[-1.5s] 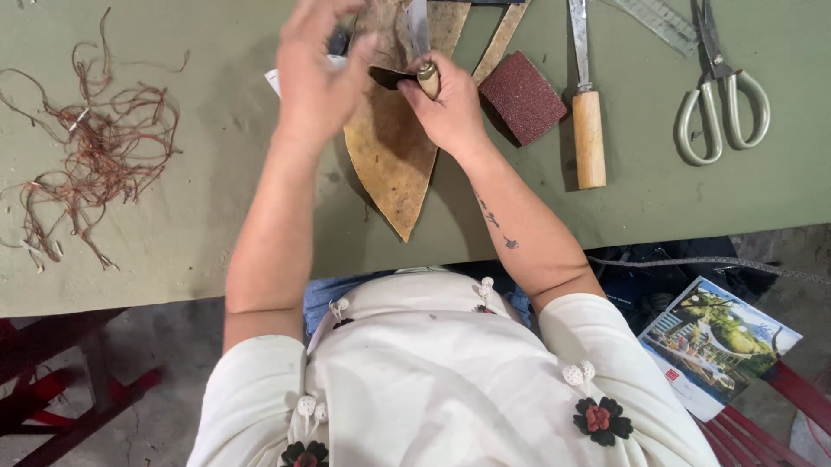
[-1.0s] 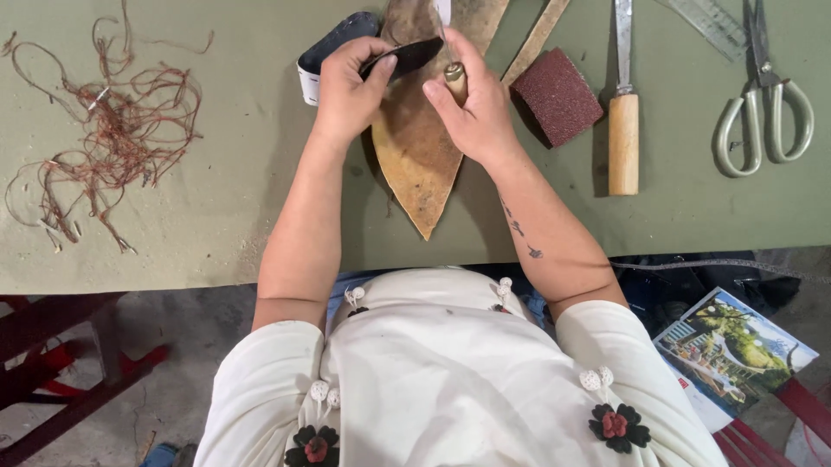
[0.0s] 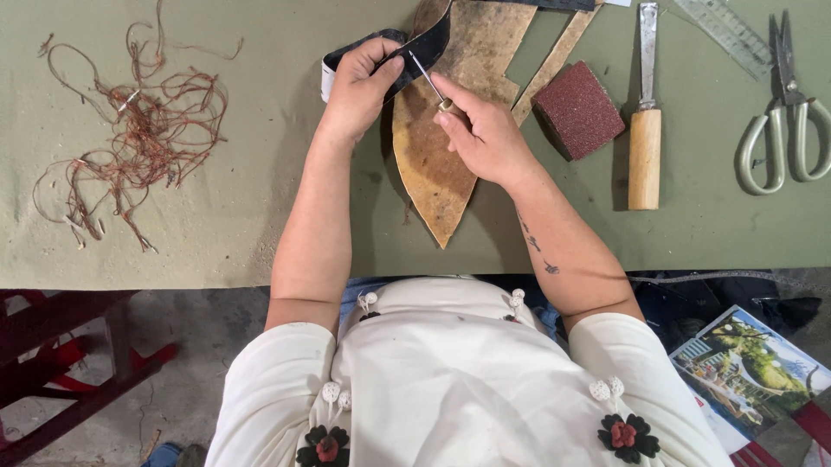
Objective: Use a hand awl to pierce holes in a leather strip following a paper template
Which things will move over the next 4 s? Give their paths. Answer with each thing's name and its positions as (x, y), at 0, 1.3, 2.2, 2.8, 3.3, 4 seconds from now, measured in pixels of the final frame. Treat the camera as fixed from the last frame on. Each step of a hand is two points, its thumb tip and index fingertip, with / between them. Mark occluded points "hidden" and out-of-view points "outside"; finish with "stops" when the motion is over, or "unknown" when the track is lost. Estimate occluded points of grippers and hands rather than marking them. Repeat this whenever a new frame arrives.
left hand: (400, 57)/(410, 64) (402, 74)/(415, 56) (406, 58)/(414, 54) (402, 58)/(411, 60) (407, 63)/(415, 60) (421, 68)/(419, 50)
right hand: (442, 116)/(432, 74) (436, 118)/(429, 82) (433, 134)/(425, 96) (438, 124)/(427, 87) (435, 120)/(429, 82) (444, 111)/(445, 70)

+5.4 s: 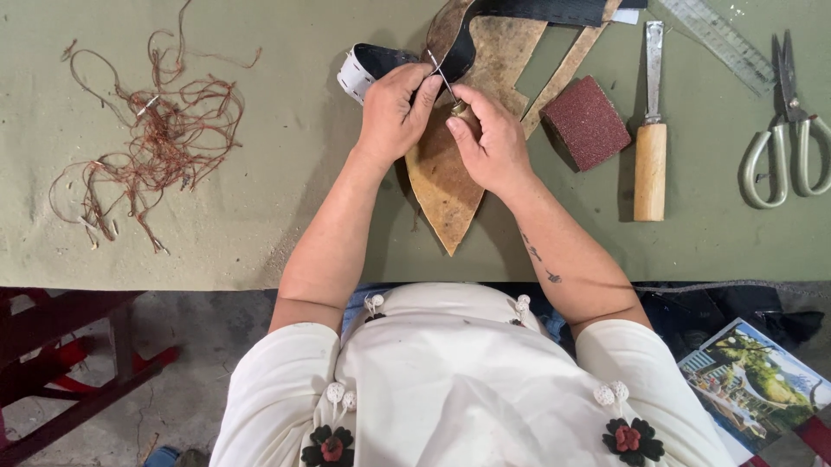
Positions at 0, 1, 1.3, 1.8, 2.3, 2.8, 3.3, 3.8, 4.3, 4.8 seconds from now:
wooden-handled awl: (458, 108) (455, 109) (455, 113) (462, 109) (456, 111) (454, 113) (449, 117) (447, 128) (470, 106) (457, 117)
left hand: (436, 78)/(431, 87) (432, 77)/(437, 74) (426, 80)/(434, 74) (434, 83)/(432, 92) (427, 75)/(413, 103) (425, 72)/(429, 71) (416, 62)/(416, 69) (412, 63)/(410, 74) (420, 71)/(415, 63) (429, 90)/(408, 22)
right hand: (452, 119)/(453, 89) (451, 121)/(451, 92) (450, 125)/(448, 103) (456, 120)/(453, 95) (451, 120)/(450, 99) (448, 123)/(443, 101) (444, 127)/(440, 103) (442, 136)/(431, 119) (461, 111)/(454, 92) (450, 125)/(443, 107)

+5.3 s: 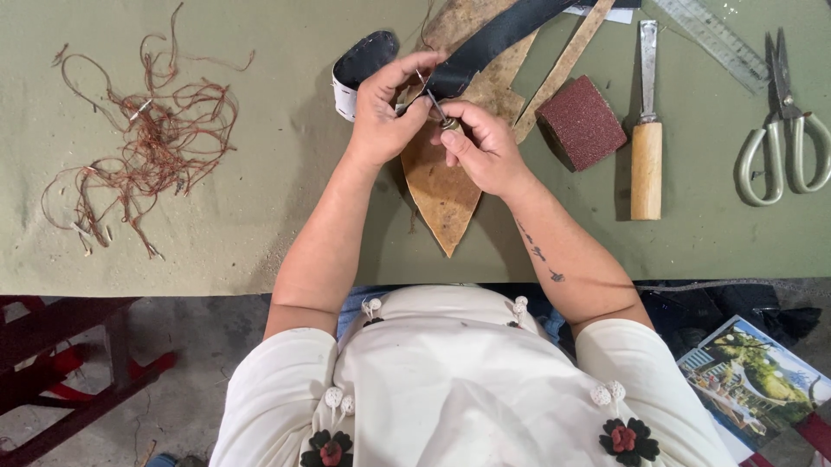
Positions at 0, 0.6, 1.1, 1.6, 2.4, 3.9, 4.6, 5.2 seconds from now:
left hand: (422, 101)/(438, 60) (413, 86)/(406, 92) (409, 98)/(417, 85) (409, 102)/(419, 94) (421, 72)/(419, 81) (412, 67)/(420, 62) (419, 72)/(423, 63) (418, 77)/(425, 80)
right hand: (442, 133)/(434, 115) (442, 130)/(442, 103) (440, 131)/(440, 108) (441, 129)/(435, 111) (441, 123)/(440, 94) (446, 129)/(438, 98) stops

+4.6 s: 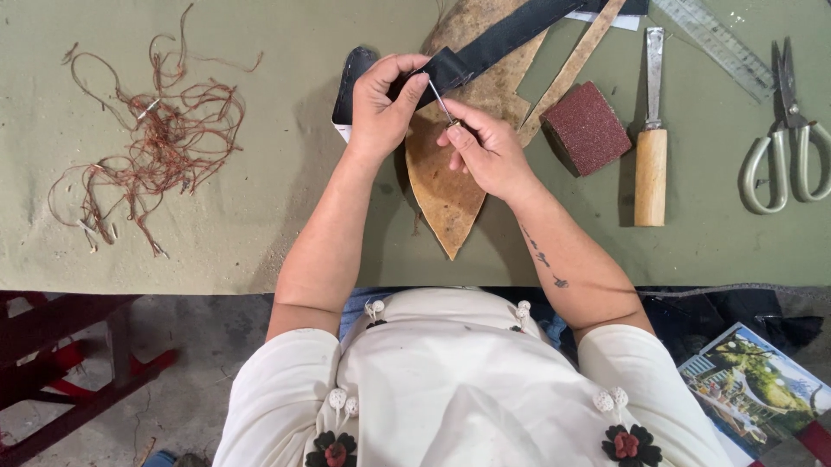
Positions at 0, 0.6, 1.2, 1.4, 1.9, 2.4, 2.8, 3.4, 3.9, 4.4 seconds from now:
wooden-handled awl: (453, 125) (452, 127) (469, 114) (463, 115) (459, 121) (459, 119) (459, 119) (456, 121) (452, 145) (445, 126)
black leather strip with white paper template: (445, 71) (457, 77) (489, 74) (484, 80) (480, 85) (481, 84) (470, 76) (454, 75) (442, 72) (438, 70)
left hand: (426, 74)/(430, 65) (425, 79)/(432, 82) (439, 88)/(447, 83) (427, 92)/(437, 91) (428, 106)/(431, 98) (439, 91)/(443, 90) (434, 83)/(436, 92) (423, 71)/(427, 75) (411, 71)/(416, 80) (407, 72)/(408, 84)
right hand: (450, 130)/(443, 100) (449, 133)/(443, 105) (463, 120)/(457, 96) (459, 124)/(454, 101) (455, 128)/(445, 112) (457, 126)/(449, 103) (454, 128)/(449, 102) (451, 127)/(449, 98) (446, 131)/(428, 108) (442, 134)/(436, 103)

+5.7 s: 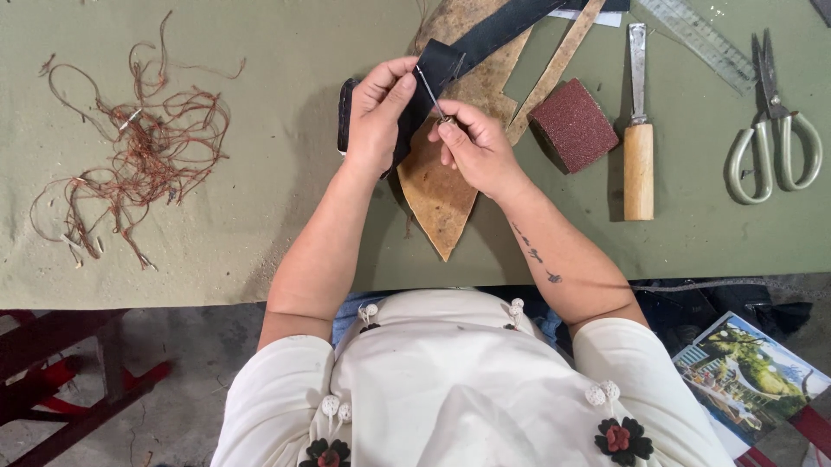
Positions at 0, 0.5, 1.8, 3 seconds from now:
wooden-handled awl: (445, 121) (462, 113) (591, 80) (521, 79)
black leather strip with white paper template: (438, 65) (445, 66) (440, 87) (418, 100)
left hand: (414, 78)/(422, 64) (428, 87)/(428, 91) (372, 84)/(388, 79) (364, 79)/(372, 54)
right hand: (440, 127)/(430, 109) (455, 115)/(445, 101) (596, 51)/(624, 22) (498, 78)/(508, 54)

